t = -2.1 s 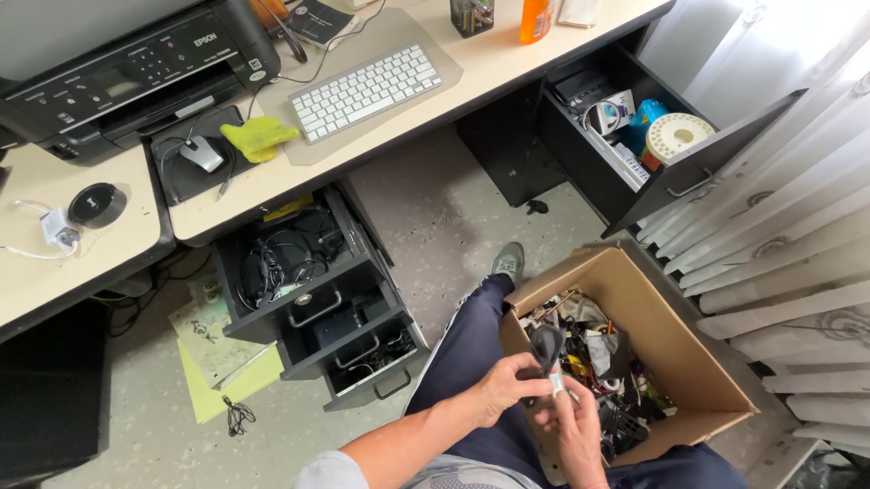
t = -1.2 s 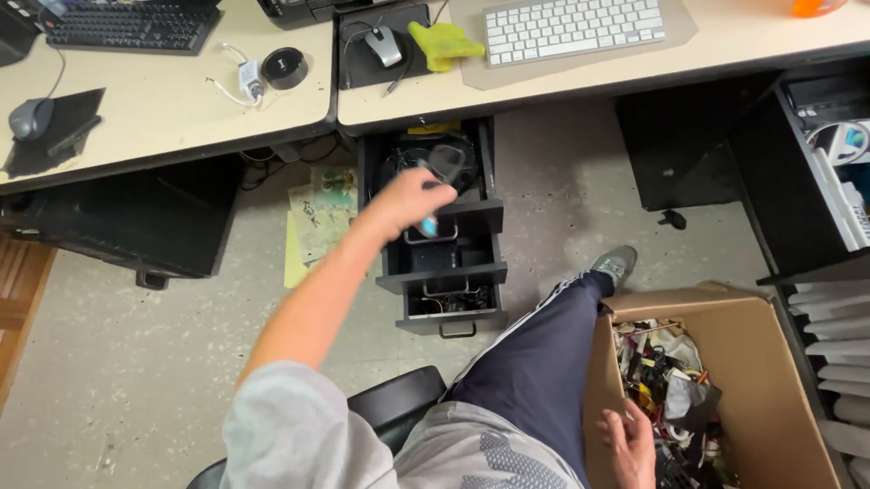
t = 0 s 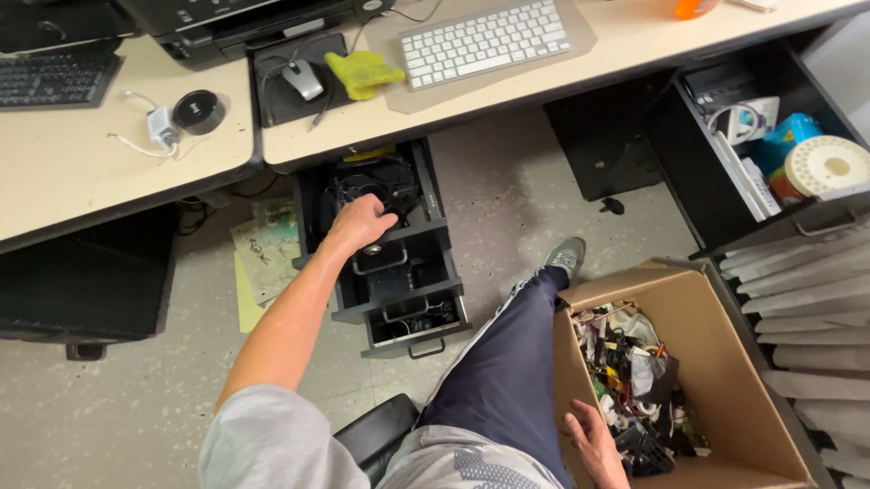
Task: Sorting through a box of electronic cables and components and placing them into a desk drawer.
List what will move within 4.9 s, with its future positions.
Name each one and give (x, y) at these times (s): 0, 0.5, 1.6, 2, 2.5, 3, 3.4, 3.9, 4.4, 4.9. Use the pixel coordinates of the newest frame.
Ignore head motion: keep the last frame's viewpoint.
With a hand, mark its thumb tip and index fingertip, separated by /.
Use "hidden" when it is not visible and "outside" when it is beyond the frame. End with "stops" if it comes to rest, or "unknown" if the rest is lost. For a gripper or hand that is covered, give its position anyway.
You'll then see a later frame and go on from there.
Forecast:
gold-framed sunglasses with blue lenses: hidden hidden hidden hidden hidden (588, 338) (609, 395) (531, 319) (385, 205) (400, 191)
left hand: (393, 215)/(381, 215) (406, 228)/(406, 238) (542, 315)/(546, 295) (552, 319)/(551, 298) (559, 322)/(563, 297) (580, 326)/(592, 308) (589, 409)/(605, 392) (517, 342)/(514, 336) (387, 205)/(389, 216) (392, 190)/(364, 185)
right hand: (569, 415)/(572, 403) (559, 417)/(564, 403) (601, 399)/(605, 397) (595, 392)/(602, 394) (632, 363)/(631, 365) (582, 347)/(577, 347) (639, 407)/(641, 394) (600, 401)/(609, 383) (591, 413)/(601, 401) (583, 410)/(590, 396)

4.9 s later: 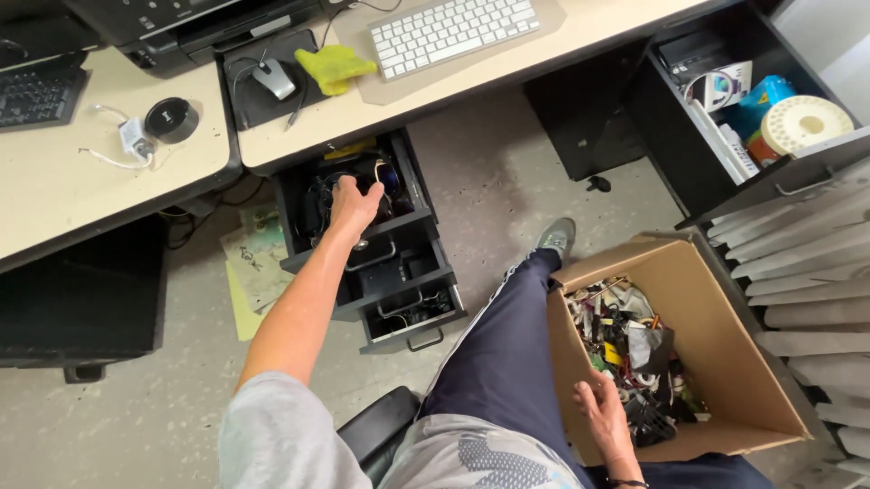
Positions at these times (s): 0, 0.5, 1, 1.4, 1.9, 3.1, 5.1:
black electrical tape roll: hidden hidden hidden hidden hidden (626, 334) (192, 153)
left hand: (377, 183)/(349, 180) (415, 203)/(412, 188) (542, 298)/(537, 280) (541, 291)/(540, 279) (549, 294)/(548, 280) (587, 295)/(579, 294) (137, 156)/(130, 166)
right hand: (583, 384)/(589, 370) (572, 391)/(580, 378) (593, 395)/(598, 390) (582, 365)/(582, 362) (557, 358)/(559, 349) (628, 353)/(633, 335) (579, 396)/(581, 386)

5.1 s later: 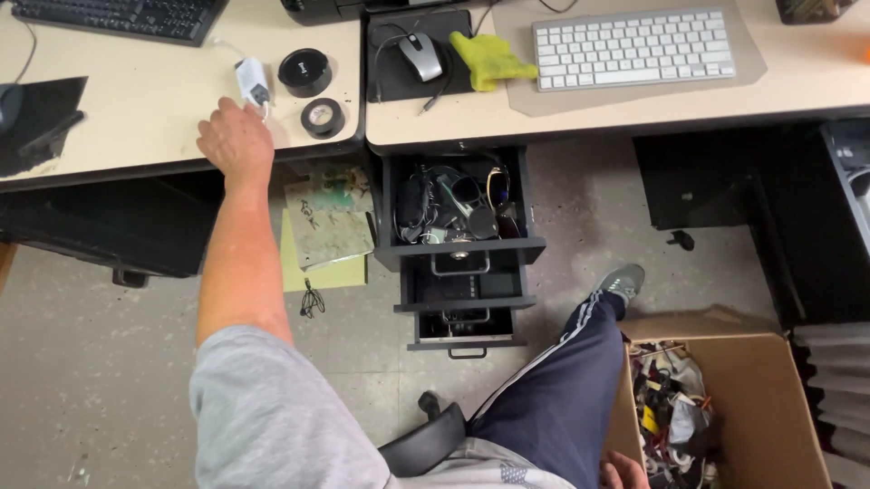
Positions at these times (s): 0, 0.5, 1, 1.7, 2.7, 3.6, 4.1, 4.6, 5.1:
white charger with short cable: (253, 83) (233, 150) (503, 328) (467, 331) (439, 336) stops
black drawer with lock: (457, 220) (457, 220) (457, 220) (457, 220) (457, 220) (448, 221) (443, 202) (437, 188) (437, 188)
left hand: (247, 107)/(237, 114) (228, 172)/(249, 212) (474, 363)/(468, 364) (455, 344)/(452, 352) (442, 319)/(428, 340) (464, 267)/(449, 244) (461, 236)/(447, 235) (490, 308)/(471, 302) (461, 308)/(455, 306)
right hand: (606, 461)/(609, 451) (606, 470)/(608, 459) (610, 476)/(612, 465) (614, 484)/(615, 473) stops

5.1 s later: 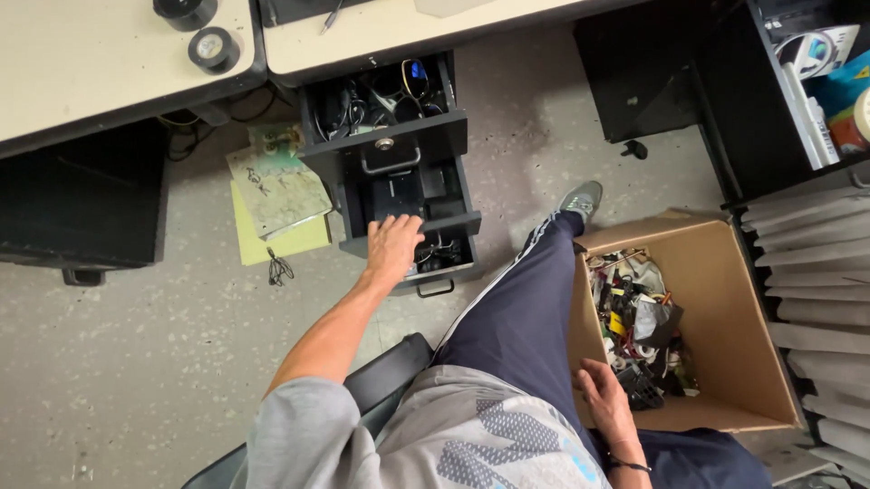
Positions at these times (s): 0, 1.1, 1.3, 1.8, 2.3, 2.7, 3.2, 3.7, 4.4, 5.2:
beige masking tape roll: hidden hidden hidden (661, 300) (661, 300) (659, 314) (666, 311) (695, 326) (592, 276) (121, 45)
shallow black drawer with metal handle: (409, 211) (406, 172) stops
black drawer with cables and metal rails: (435, 261) (426, 249) (415, 210) stops
left hand: (422, 236)/(417, 234) (480, 237)/(482, 222) (552, 277)/(562, 246) (568, 266)/(577, 246) (585, 266)/(589, 247) (580, 265)/(581, 248) (583, 265)/(586, 247) (575, 267)/(579, 250) (590, 316)/(584, 289) (146, 49)/(121, 51)
right hand: (581, 372)/(583, 364) (578, 366)/(581, 355) (576, 363)/(578, 354) (595, 359)/(596, 362) (641, 307)/(646, 299) (626, 315)/(636, 307) (652, 309)/(642, 313) (705, 339)/(709, 344) (610, 306)/(616, 285) (603, 346)/(603, 333)

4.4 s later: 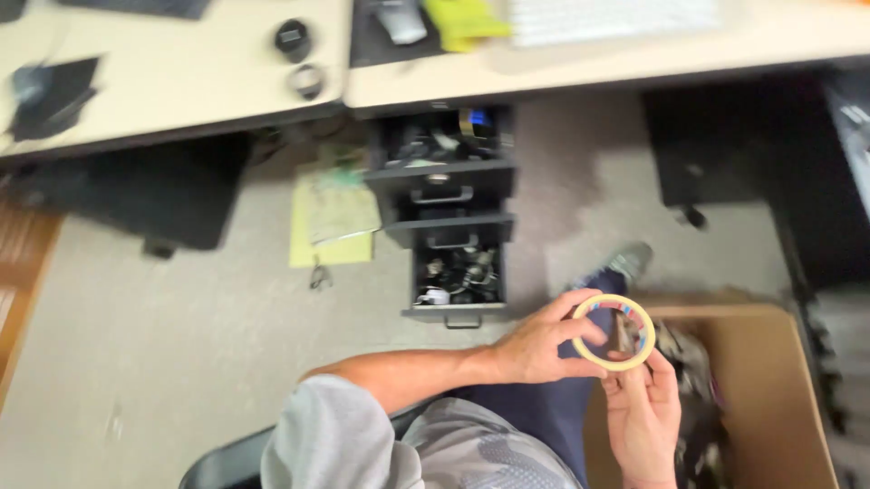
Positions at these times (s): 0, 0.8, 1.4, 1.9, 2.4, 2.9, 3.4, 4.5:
black electrical tape roll: (306, 80) (306, 80) (292, 59) (236, 59) hidden hidden hidden hidden
beige masking tape roll: (612, 331) (226, 59) stops
left hand: (601, 370)/(599, 342) (251, 69)/(231, 68) (293, 71)/(289, 68) (256, 83)/(254, 76) (402, 136)/(409, 127) (589, 330)/(603, 298) (602, 322)/(608, 301) (612, 323)/(619, 302)
right hand: (628, 367)/(637, 346) (622, 411)/(624, 398) (624, 411)/(623, 393) (610, 414)/(612, 400) (596, 407)/(598, 398) (570, 415)/(573, 406) (654, 467)/(648, 468) (664, 448)/(679, 445)

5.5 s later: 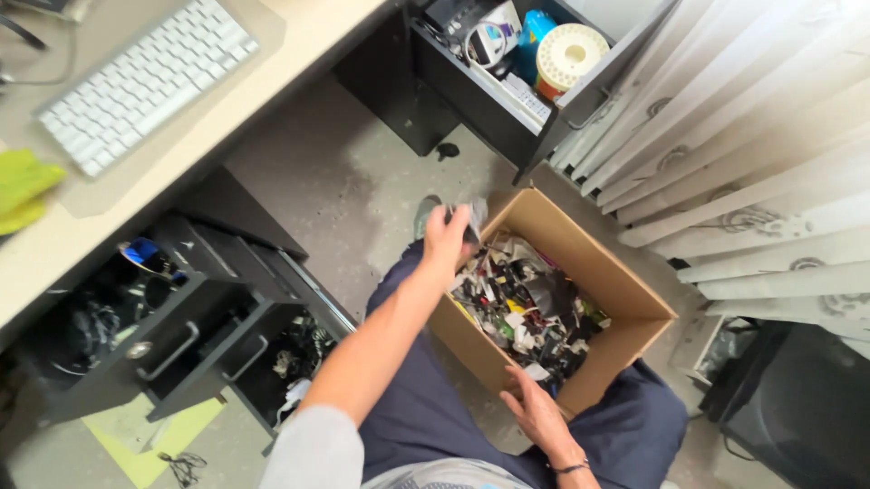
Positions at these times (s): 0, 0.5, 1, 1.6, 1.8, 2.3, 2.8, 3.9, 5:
small black and silver gadget: (464, 224) (463, 324) (296, 392) hidden hidden hidden hidden hidden hidden
coiled dark red cable: (537, 323) (537, 323) (537, 323) (537, 323) (537, 323) (537, 323) (537, 323) (540, 304) (536, 325)
left hand: (464, 211)/(456, 209) (459, 307)/(452, 313) (292, 379)/(287, 381) (335, 355)/(335, 347) (399, 331)/(383, 301) (416, 324)/(405, 297) stops
right hand: (503, 395)/(507, 366) (525, 332)/(522, 319) (487, 368)/(486, 353) (495, 382)/(497, 368) (506, 383)/(511, 369) (503, 386)/(501, 382) (503, 359)/(512, 357) (545, 317)/(550, 302) (548, 334)/(546, 322)

